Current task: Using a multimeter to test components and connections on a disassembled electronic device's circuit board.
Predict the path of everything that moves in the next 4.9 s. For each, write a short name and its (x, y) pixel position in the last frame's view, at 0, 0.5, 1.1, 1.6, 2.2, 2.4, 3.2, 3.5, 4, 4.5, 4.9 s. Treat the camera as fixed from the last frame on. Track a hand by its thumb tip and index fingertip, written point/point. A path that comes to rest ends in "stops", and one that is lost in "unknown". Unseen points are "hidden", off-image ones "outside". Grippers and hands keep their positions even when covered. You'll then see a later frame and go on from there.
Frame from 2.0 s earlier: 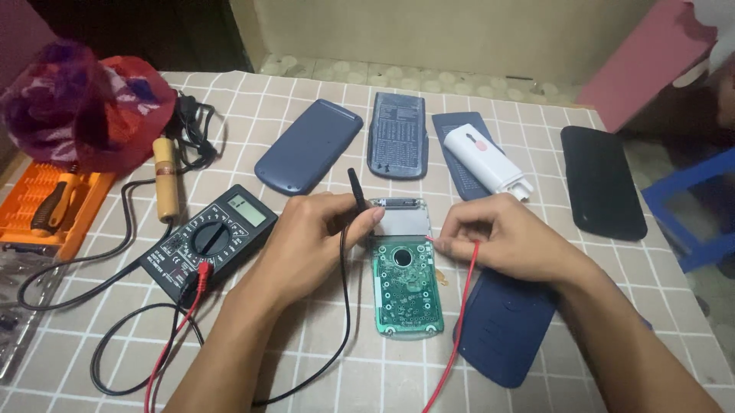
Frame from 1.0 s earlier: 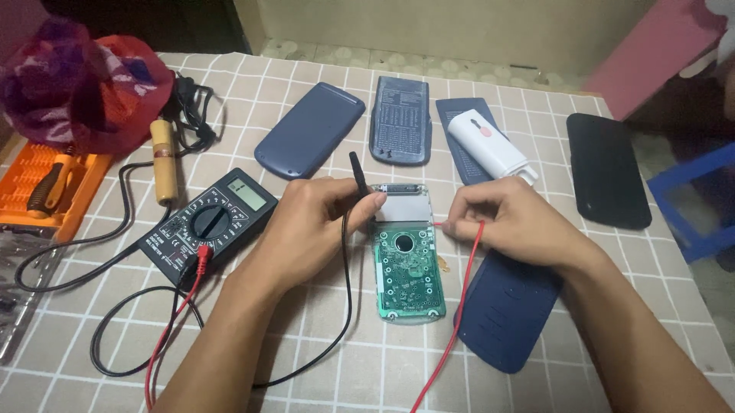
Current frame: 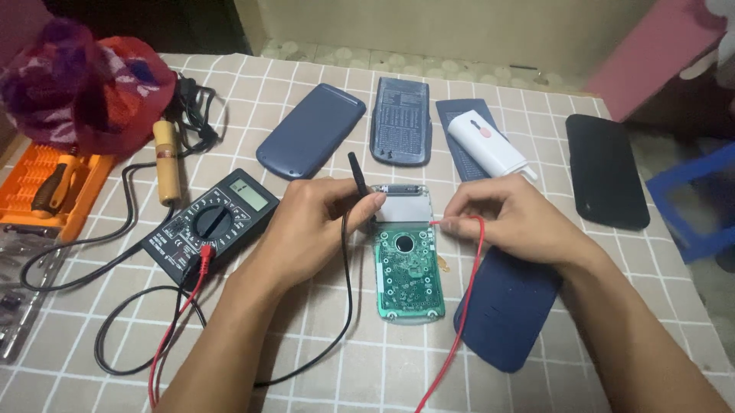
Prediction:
black multimeter probe: (358, 176) (367, 181) (429, 243) (401, 202) (380, 174) (369, 162) (371, 159) (378, 169) (354, 158) (345, 170) (352, 179)
red multimeter test lead: (481, 229) (484, 218) (484, 213) (486, 221) (480, 213) (470, 215) (484, 242) (480, 249) (494, 247) (488, 250) (479, 244)
left hand: (379, 195)/(372, 211) (384, 201)/(377, 211) (411, 250)/(415, 237) (411, 217)/(416, 210) (411, 197)/(412, 203) (405, 182)/(405, 184) (411, 184)/(416, 202) (414, 193)/(417, 208) (390, 170)/(404, 170) (389, 184)/(388, 169) (390, 189)/(389, 177)
right hand: (446, 229)/(443, 228) (443, 212)/(441, 213) (442, 207)/(439, 207) (436, 208)/(427, 214) (437, 203)/(420, 212) (436, 221)/(417, 206) (440, 195)/(428, 196) (430, 208)/(416, 205) (442, 211)/(434, 210) (438, 221)/(432, 221) (435, 206)/(426, 200)

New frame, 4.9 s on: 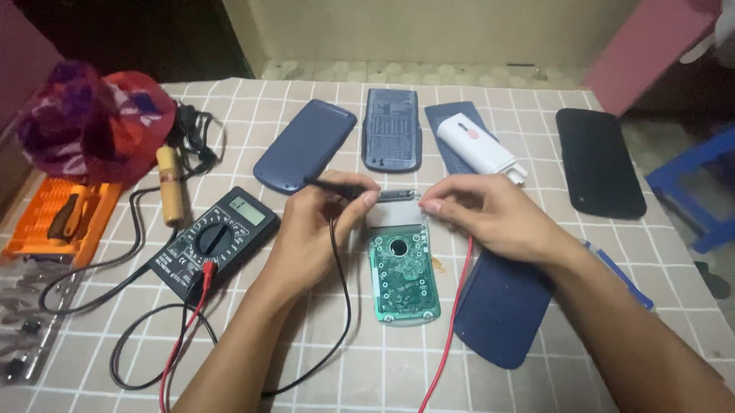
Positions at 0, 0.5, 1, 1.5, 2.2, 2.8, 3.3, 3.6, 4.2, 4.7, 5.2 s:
black multimeter probe: (340, 189) (339, 191) (349, 180) (348, 175) (339, 171) stops
red multimeter test lead: (470, 243) (471, 244) (471, 245) (475, 238) (468, 230) (458, 236) (455, 236) (457, 237) (460, 237) (460, 236) (464, 233)
left hand: (376, 196)/(376, 185) (380, 194)/(378, 187) (387, 190)/(389, 178) (383, 191)/(389, 189) (376, 182)/(381, 175) (366, 181)/(367, 181) stops
right hand: (425, 210)/(416, 204) (429, 215)/(426, 216) (432, 216)/(424, 215) (431, 210)/(430, 216) (434, 192)/(432, 198) (424, 197)/(421, 197) (422, 198)/(420, 199) (423, 200)/(422, 200) (427, 200)/(423, 199) (427, 198)/(426, 198) (431, 193)/(430, 192)

